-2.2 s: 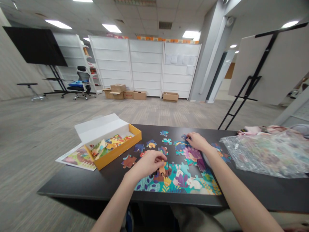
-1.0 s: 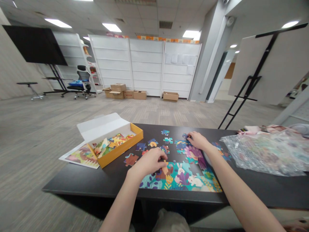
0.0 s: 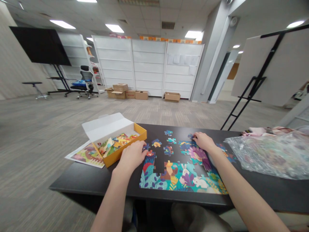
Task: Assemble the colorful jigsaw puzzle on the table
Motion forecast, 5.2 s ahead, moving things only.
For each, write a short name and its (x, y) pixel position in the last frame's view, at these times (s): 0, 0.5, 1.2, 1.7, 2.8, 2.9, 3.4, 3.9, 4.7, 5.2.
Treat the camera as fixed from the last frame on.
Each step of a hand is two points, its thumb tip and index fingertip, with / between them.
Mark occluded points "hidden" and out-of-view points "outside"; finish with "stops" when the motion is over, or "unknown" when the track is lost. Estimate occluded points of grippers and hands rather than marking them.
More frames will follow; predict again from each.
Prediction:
dark blue and purple patterned puzzle piece: (168, 150) (168, 150) (168, 150) (172, 148) (147, 145) (140, 149) (124, 169) stops
blue and orange puzzle piece: (226, 153) (226, 153) (226, 153) (226, 153) (227, 156) (227, 156) (230, 156) (213, 154) (179, 150) (170, 153)
left hand: (146, 150)/(146, 147) (165, 153)/(167, 147) (164, 154)/(166, 146) (169, 149)/(168, 149) (145, 142)/(148, 139) (139, 148)/(142, 145) (127, 166)/(127, 161) (136, 159)/(135, 158) (161, 146)/(161, 147) (166, 154)/(168, 150)
right hand: (194, 138)/(193, 138) (195, 137)/(194, 137) (192, 137)/(191, 136) (194, 134)/(193, 134) (227, 160)/(224, 153) (227, 160)/(222, 153) (226, 158)/(228, 154) unknown

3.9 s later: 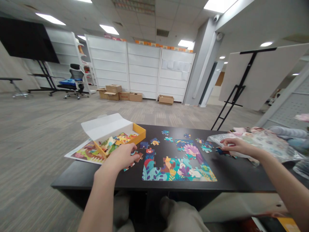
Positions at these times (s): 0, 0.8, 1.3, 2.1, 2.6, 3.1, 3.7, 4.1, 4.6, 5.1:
blue and orange puzzle piece: (205, 149) (177, 145) (169, 148) (167, 152) (168, 152) stops
blue and yellow puzzle piece: (200, 141) (200, 141) (200, 141) (200, 141) (200, 141) (200, 141) (199, 141) (199, 140) (185, 140) (171, 144)
left hand: (138, 155)/(137, 154) (161, 143)/(161, 144) (165, 150)/(167, 146) (164, 155)/(164, 150) (163, 154)/(164, 152) (164, 156)/(166, 158) (164, 156)/(166, 158) (165, 156)/(167, 158) (166, 147)/(166, 147) (169, 145)/(168, 141)

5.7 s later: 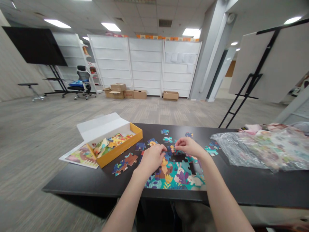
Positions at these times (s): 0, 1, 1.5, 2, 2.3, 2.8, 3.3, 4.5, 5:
teal and purple puzzle piece: (212, 151) (212, 151) (212, 151) (212, 151) (212, 151) (212, 151) (212, 151) (213, 149) (199, 164)
left hand: (163, 153)/(166, 152) (168, 154)/(169, 151) (171, 154)/(171, 153) (171, 154)/(171, 152) (171, 154)/(171, 152) (171, 154)/(171, 152) (171, 155)/(170, 153) (162, 152)/(162, 150) (178, 160)/(179, 158)
right hand: (175, 148)/(176, 148) (176, 147)/(174, 146) (178, 147)/(176, 146) (178, 147)/(175, 148) (178, 146)/(175, 147) (179, 148)/(175, 149) (177, 148)/(176, 151) (212, 149)/(214, 152) (198, 162)/(202, 161)

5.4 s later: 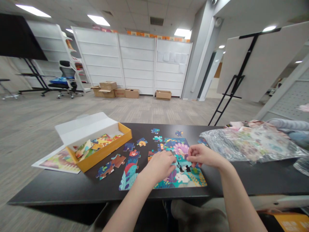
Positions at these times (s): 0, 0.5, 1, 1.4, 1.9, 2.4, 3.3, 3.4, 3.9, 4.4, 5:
dark blue puzzle piece: (202, 142) (202, 142) (202, 142) (202, 142) (202, 142) (200, 146) (199, 146) (196, 144) (166, 151) (160, 148) (164, 149)
left hand: (175, 166)/(175, 165) (176, 166)/(176, 165) (178, 167)/(177, 166) (182, 169)/(178, 166) (182, 169)/(178, 167) (182, 168)/(178, 167) (147, 148)/(149, 149) (147, 149)/(149, 149) (154, 153)/(155, 153) (159, 153)/(163, 147) (156, 151)/(159, 150)
right hand: (185, 160)/(190, 158) (187, 163)/(187, 160) (186, 165)/(188, 158) (190, 167)/(191, 162) (189, 165)/(188, 164) (195, 149)/(194, 148) (200, 146)/(201, 144) (197, 144)/(199, 142) (168, 149)/(170, 147) (162, 148)/(163, 144) (167, 143)/(167, 142)

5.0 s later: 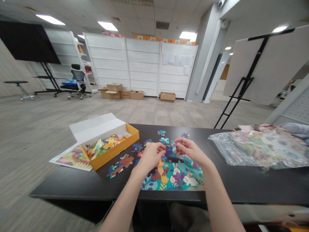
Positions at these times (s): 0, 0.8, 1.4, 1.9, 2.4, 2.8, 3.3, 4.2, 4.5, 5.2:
dark blue puzzle piece: (171, 150) (171, 153) (169, 156) (169, 157) (170, 157) (172, 158) (172, 158) (171, 156) stops
left hand: (163, 152)/(166, 151) (165, 149)/(168, 148) (163, 159)/(167, 159) (164, 160)/(167, 161) (165, 160)/(166, 162) (164, 159)/(165, 162) (171, 160)/(169, 155) (168, 160)/(167, 155) (165, 159)/(165, 155) (161, 155)/(162, 154)
right hand: (175, 145)/(174, 144) (174, 155)/(175, 152) (172, 157)/(172, 155) (172, 157)/(171, 155) (173, 161)/(172, 156) (179, 155)/(176, 155) (178, 158)/(173, 159) (178, 159)/(175, 162) (179, 158)/(175, 160) (179, 157)/(175, 159)

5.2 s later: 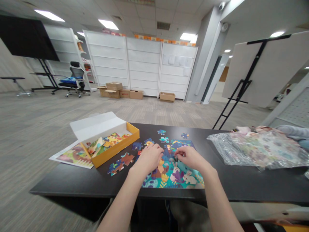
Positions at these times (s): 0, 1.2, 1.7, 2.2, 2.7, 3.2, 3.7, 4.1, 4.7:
turquoise puzzle piece: (164, 140) (172, 140) (180, 153) (179, 154) (178, 154) (178, 154) (178, 155) stops
left hand: (161, 154)/(162, 153) (154, 153)/(155, 151) (168, 155)/(169, 152) (172, 159)/(173, 156) (177, 163)/(177, 161) (176, 163)/(177, 162) (170, 168)/(170, 161) (136, 172)/(131, 171) (137, 176)/(132, 181)
right hand: (179, 156)/(174, 158) (174, 142)/(174, 142) (179, 151)/(181, 151) (181, 153)/(182, 153) (181, 158)/(181, 154) (184, 159)/(181, 157) (180, 159)/(178, 156) (177, 162)/(176, 157) (180, 163)/(180, 157)

